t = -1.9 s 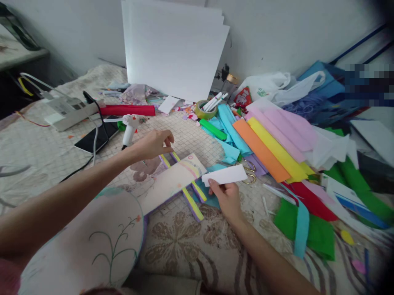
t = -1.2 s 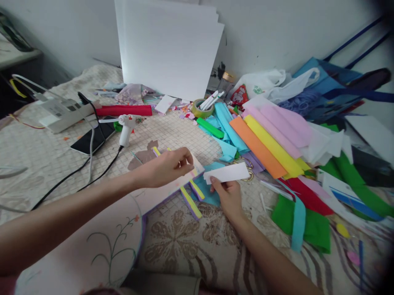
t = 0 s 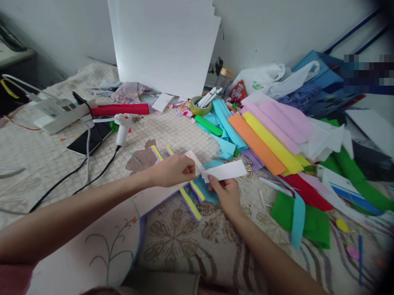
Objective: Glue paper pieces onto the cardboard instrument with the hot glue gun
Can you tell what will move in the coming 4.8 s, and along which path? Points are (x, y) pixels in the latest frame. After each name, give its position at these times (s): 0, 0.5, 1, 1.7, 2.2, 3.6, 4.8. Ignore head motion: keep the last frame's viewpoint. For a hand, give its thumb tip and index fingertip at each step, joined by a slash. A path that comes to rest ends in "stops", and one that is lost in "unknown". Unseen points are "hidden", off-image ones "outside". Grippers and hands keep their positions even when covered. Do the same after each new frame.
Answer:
white paper strip: (225, 171) (224, 171) (224, 172) (219, 174) (219, 174) (225, 162) (188, 102)
left hand: (193, 175)/(189, 180) (186, 175)/(188, 170) (191, 173)/(187, 176) (190, 175)/(188, 179) (191, 178)/(191, 178) (200, 163)/(199, 166) (180, 109)/(184, 112)
right hand: (209, 176)/(210, 186) (209, 176)/(209, 184) (209, 177)/(208, 182) (203, 179)/(202, 183) (204, 179)/(203, 184) (210, 169)/(210, 177) (188, 107)/(186, 108)

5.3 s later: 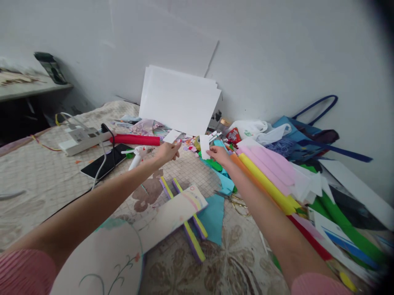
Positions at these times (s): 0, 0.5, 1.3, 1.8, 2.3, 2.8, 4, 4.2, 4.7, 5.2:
white paper strip: (205, 147) (202, 149) (197, 154) (201, 154) stops
painted cardboard instrument with yellow pegs: (131, 240) (131, 240) (131, 240) (131, 240) (125, 250) (124, 246) (113, 251) stops
left hand: (182, 146)/(183, 151) (181, 142)/(192, 152) (184, 153)/(183, 151) (165, 244)/(168, 202) (165, 229)/(167, 197) (162, 233)/(169, 198) (149, 242)/(160, 204) stops
right hand: (206, 151)/(208, 152) (183, 155)/(183, 149) (193, 150)/(191, 155) (213, 191)/(207, 188) (207, 199)/(206, 186) (207, 198)/(203, 190) (210, 212)/(204, 212) (200, 226)/(193, 227) (203, 231)/(193, 229) (205, 236)/(193, 226)

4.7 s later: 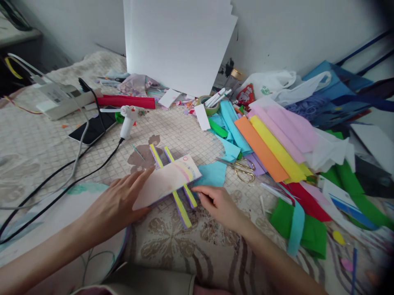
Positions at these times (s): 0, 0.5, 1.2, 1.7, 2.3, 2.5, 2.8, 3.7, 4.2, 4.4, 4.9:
right hand: (200, 194)/(190, 192) (201, 198)/(190, 190) (200, 202)/(189, 195) (199, 214)/(185, 199) (199, 214)/(186, 202) (199, 213)/(186, 205) (201, 208)/(190, 204) (197, 211)/(186, 199) (196, 212)/(182, 199) (199, 210)/(187, 198) (197, 214)/(185, 208)

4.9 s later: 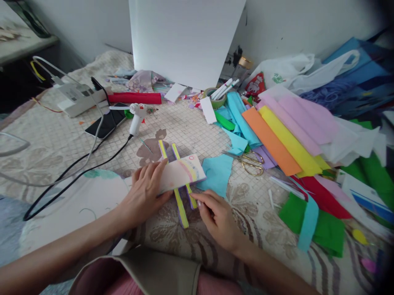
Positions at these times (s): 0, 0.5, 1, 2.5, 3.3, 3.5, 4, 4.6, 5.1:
left hand: (169, 188)/(169, 162) (170, 188)/(174, 188) (165, 182)/(166, 184) (163, 190)/(162, 167) (163, 194)/(162, 170) (166, 195)/(166, 169) (168, 193)/(169, 169) (142, 133)/(130, 119) (145, 124)/(136, 122)

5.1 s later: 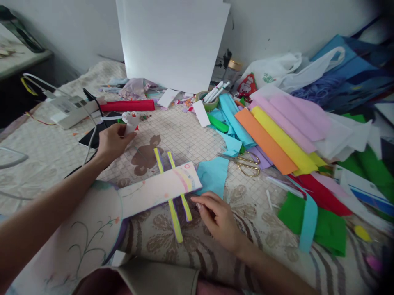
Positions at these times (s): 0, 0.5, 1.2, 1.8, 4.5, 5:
white hot glue gun: (130, 123) (130, 124) (130, 122) (132, 122) hidden (168, 193)
left hand: (137, 132)/(129, 130) (133, 138)/(123, 138) (134, 135)/(125, 136) (139, 133)/(130, 134) unknown
right hand: (201, 205)/(190, 201) (212, 194)/(203, 190) (210, 194)/(201, 192) (202, 189)/(195, 178) (198, 216)/(186, 203) (198, 218)/(186, 204)

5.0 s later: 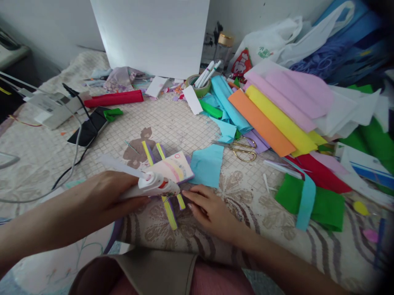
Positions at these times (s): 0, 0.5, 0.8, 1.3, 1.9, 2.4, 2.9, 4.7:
white hot glue gun: (154, 184) (156, 183) (157, 185) (158, 185) (159, 180) (160, 183) (161, 187) (115, 115)
left hand: (143, 201)/(130, 207) (144, 200)/(131, 205) (146, 203)/(135, 208) (148, 202)/(137, 206) (148, 197)/(135, 203) (151, 201)/(134, 206) (151, 204)/(136, 207) (130, 121)/(126, 123)
right hand: (192, 206)/(180, 194) (192, 206)/(180, 195) (192, 205)/(180, 194) (192, 205)/(182, 194) (193, 204)/(182, 194) (193, 205)/(182, 194) (192, 205)/(182, 195) (193, 107)/(197, 99)

